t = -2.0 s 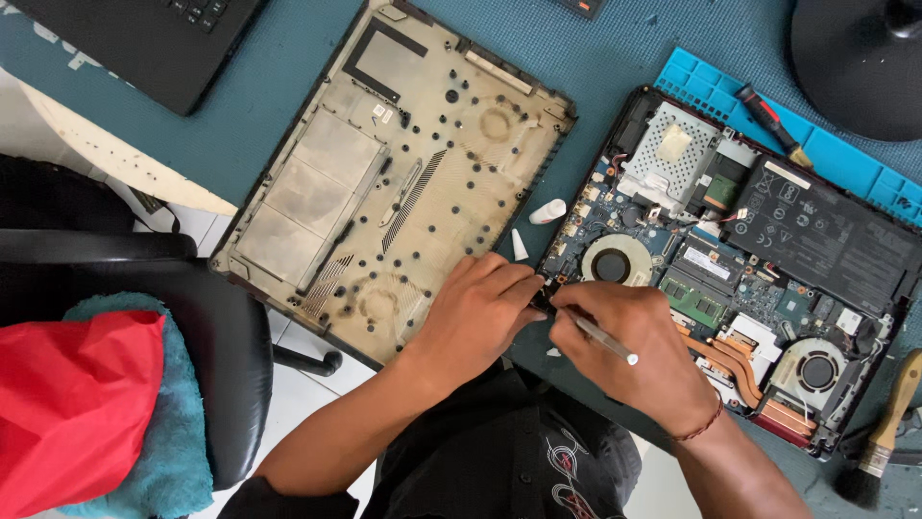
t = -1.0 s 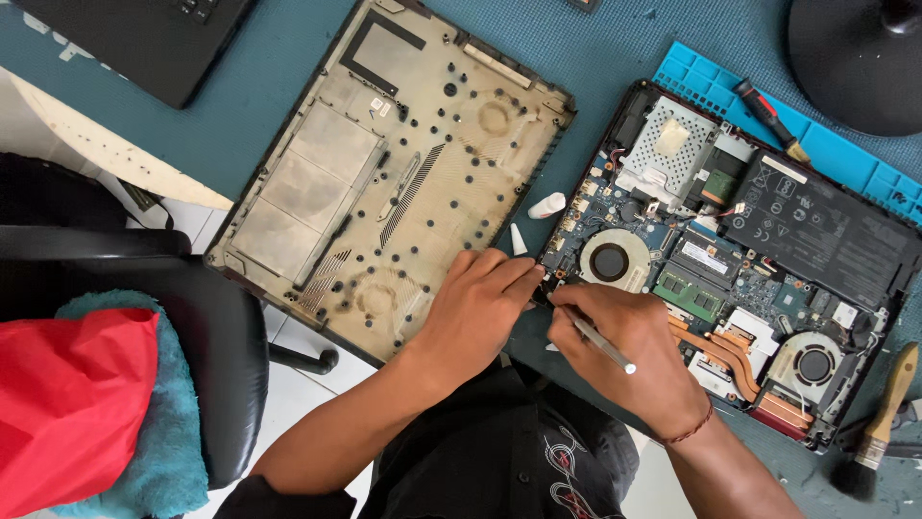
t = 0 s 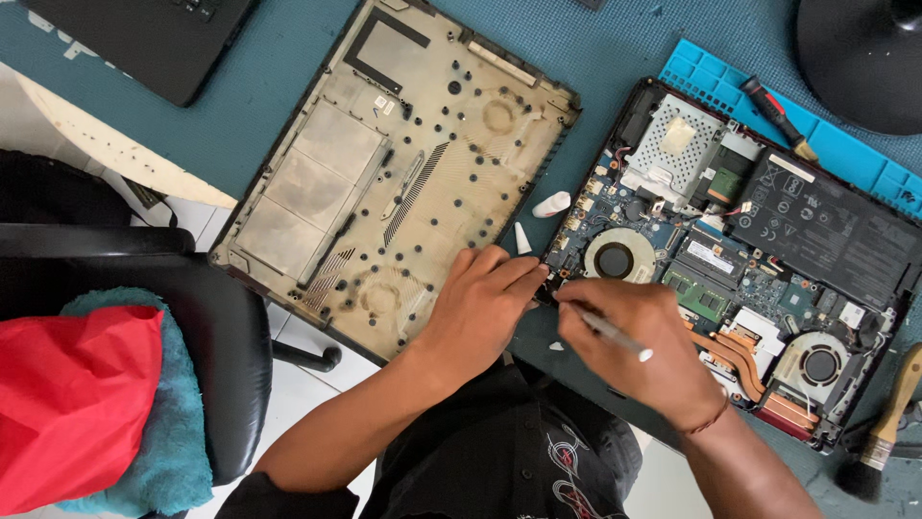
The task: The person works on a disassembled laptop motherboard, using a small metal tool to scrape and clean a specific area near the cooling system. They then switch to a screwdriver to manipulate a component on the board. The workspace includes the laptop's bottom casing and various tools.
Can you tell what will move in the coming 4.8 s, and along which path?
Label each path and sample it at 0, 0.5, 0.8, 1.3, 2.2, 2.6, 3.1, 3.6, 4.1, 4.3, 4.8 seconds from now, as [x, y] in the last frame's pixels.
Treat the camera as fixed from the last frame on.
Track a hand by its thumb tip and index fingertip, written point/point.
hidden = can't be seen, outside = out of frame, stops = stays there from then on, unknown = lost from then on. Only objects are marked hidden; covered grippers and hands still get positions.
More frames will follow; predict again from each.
silver craft knife: [608, 329] [594, 345] [597, 342] [611, 334] [658, 286] [650, 269] [645, 258] [639, 255] [645, 253] [656, 249] [644, 287]
left hand: [549, 298]/[548, 276] [531, 291]/[544, 270] [554, 287]/[543, 288] [551, 283]/[540, 297] [534, 303]/[544, 274] stops
right hand: [559, 303]/[557, 304] [559, 316]/[556, 314] [558, 313]/[549, 313] [566, 304]/[559, 304] [602, 299]/[589, 289] [590, 281]/[585, 282] [583, 284]/[580, 281] [586, 278]/[579, 281] [587, 278]/[583, 274] [590, 267]/[586, 268] [571, 285]/[574, 281]

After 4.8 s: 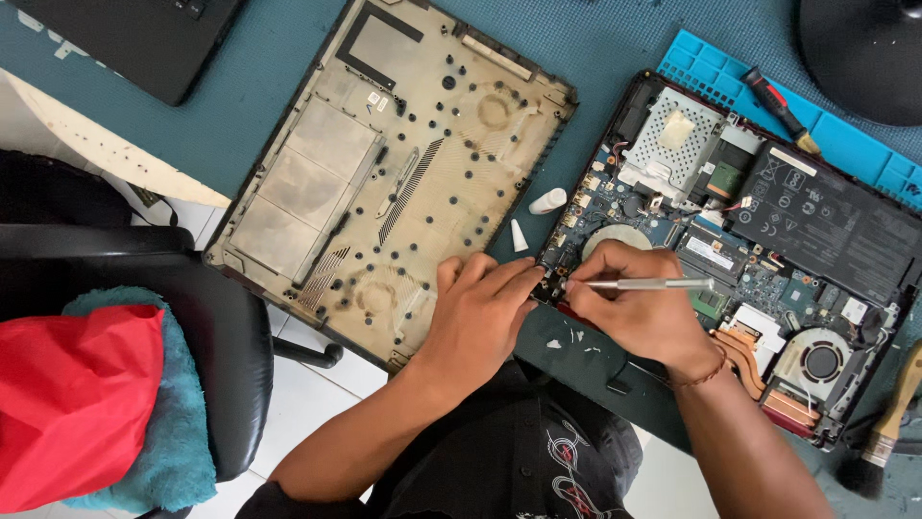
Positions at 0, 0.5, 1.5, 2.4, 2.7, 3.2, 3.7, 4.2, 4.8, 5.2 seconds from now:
silver craft knife: [641, 284] [631, 288] [609, 330] [681, 307] [684, 353] [608, 399] [582, 362] stops
metal tweezers: [686, 395] [686, 395] [686, 395] [686, 395] [686, 395] [686, 395] [794, 436] [645, 314] [620, 308] [638, 293]
left hand: [534, 299]/[544, 271] [537, 294]/[542, 274] [544, 279]/[528, 287] [532, 315]/[548, 269] [524, 303]/[558, 279] [546, 350]/[551, 350] [537, 333]/[531, 324] [561, 349]/[528, 317] [545, 319]/[534, 266] [563, 328]/[539, 264]
right hand: [567, 283]/[571, 279] [563, 281]/[568, 288] [537, 297]/[565, 315] [602, 288]/[602, 298] [604, 334]/[610, 325] [655, 404]/[658, 378] [741, 416]/[745, 409] [575, 304]/[586, 281] [564, 295]/[566, 288] [583, 284]/[588, 283]

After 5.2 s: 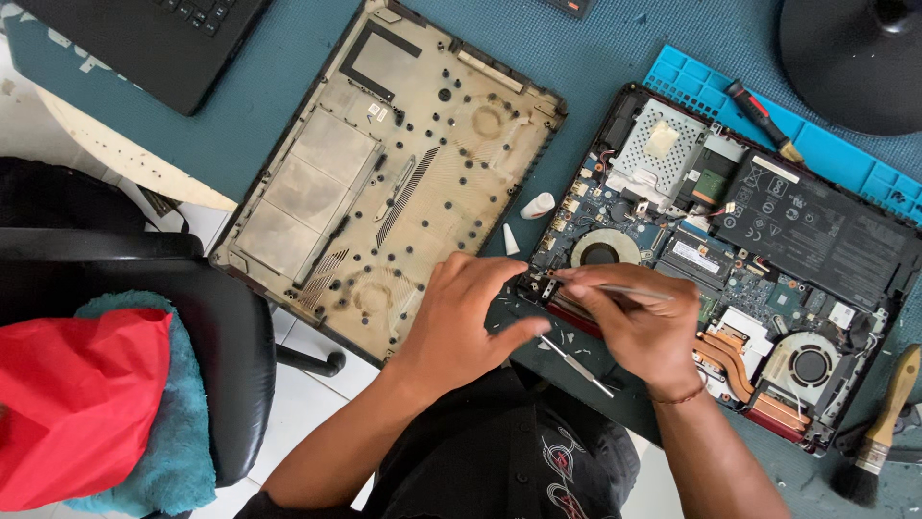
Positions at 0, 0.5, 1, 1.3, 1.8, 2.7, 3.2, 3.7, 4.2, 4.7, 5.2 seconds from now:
metal tweezers: [617, 290] [646, 317] [680, 329] [665, 387] [659, 395] hidden hidden [776, 422] stops
black and red screwdriver: [765, 121] [765, 121] [765, 121] [765, 121] [765, 121] [765, 121] [765, 121] [765, 121] [765, 121] [768, 121] [828, 68]
left hand: [548, 326]/[527, 265] [517, 310]/[510, 310] [545, 320]/[533, 293] [543, 313]/[536, 286] [533, 309]/[536, 286] [530, 316]/[540, 267] [530, 308]/[536, 271] [532, 311]/[540, 285] [619, 357]/[620, 332] [610, 362]/[601, 356] [609, 349]/[603, 334]
right hand: [568, 285]/[573, 283] [609, 319]/[614, 305] [649, 354]/[641, 350] [659, 409]/[648, 363] [672, 413]/[671, 405] [565, 324]/[551, 295] [544, 317]/[536, 284] [542, 328]/[545, 295] [620, 343]/[622, 346] [783, 139]/[792, 129] [820, 97]/[830, 85]

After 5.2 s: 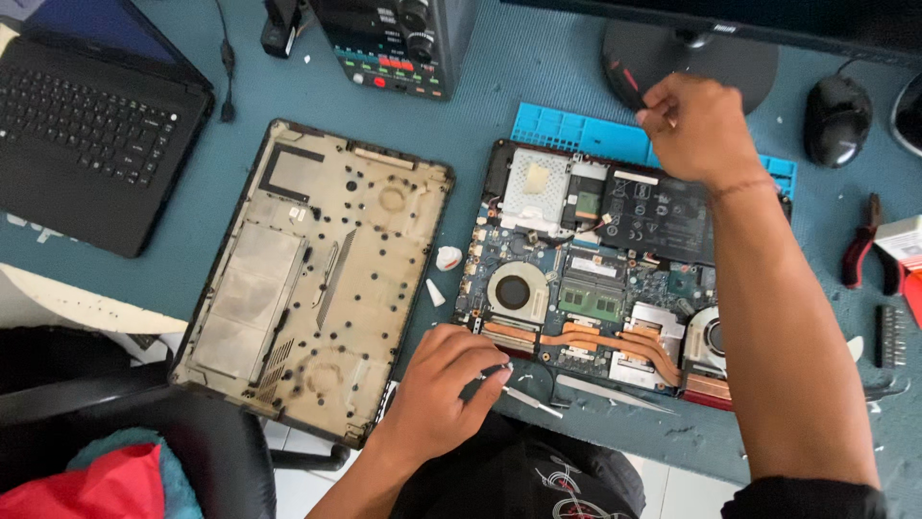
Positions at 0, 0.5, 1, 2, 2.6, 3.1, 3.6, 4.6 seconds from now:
black and red screwdriver: [641, 95] [585, 218] [526, 298] [649, 98] [546, 299] [528, 328] [548, 354] [491, 309]
left hand: [508, 372]/[505, 360] [524, 359]/[522, 340] [507, 379]/[504, 344] [512, 349]/[511, 331] [475, 371]/[477, 339] [451, 378]/[457, 365] [458, 378]/[457, 365] [452, 363]/[444, 322]
right hand: [643, 118]/[648, 107] [577, 244]/[574, 242] [516, 329]/[517, 310] [637, 107]/[642, 98] [533, 320]/[528, 292] [511, 350]/[509, 324] [519, 372]/[527, 347] [454, 322]/[464, 308]

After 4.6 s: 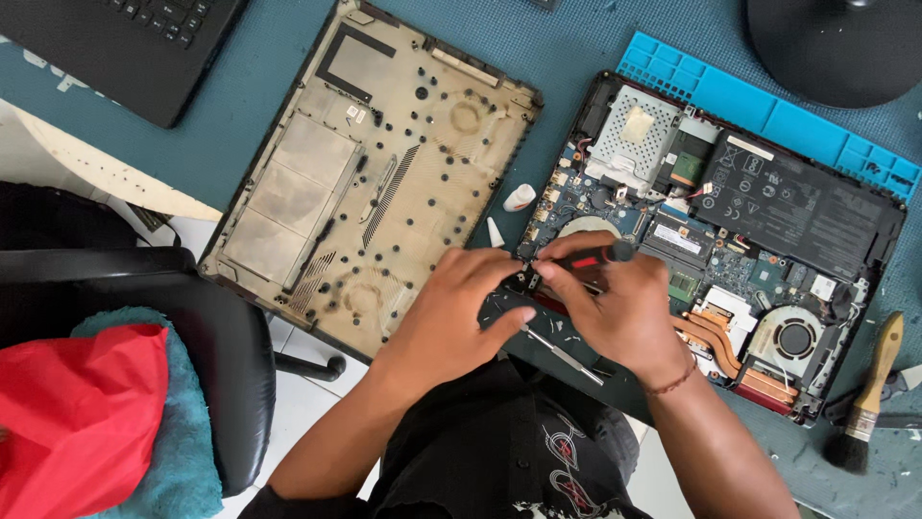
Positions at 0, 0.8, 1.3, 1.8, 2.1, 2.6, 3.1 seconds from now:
black and red screwdriver: [583, 259] [538, 270] [540, 274] [538, 261] [524, 275] hidden hidden
left hand: [527, 308]/[521, 263] [522, 305]/[515, 276] [502, 301]/[505, 233] [556, 283]/[537, 244] [514, 290]/[523, 265] [515, 301]/[517, 274] [512, 301]/[513, 277]
right hand: [538, 265]/[552, 253] [511, 272]/[514, 262] [502, 287]/[526, 277] [569, 288]/[568, 214] [533, 287]/[531, 260] [529, 293]/[561, 280] [505, 281]/[546, 268]

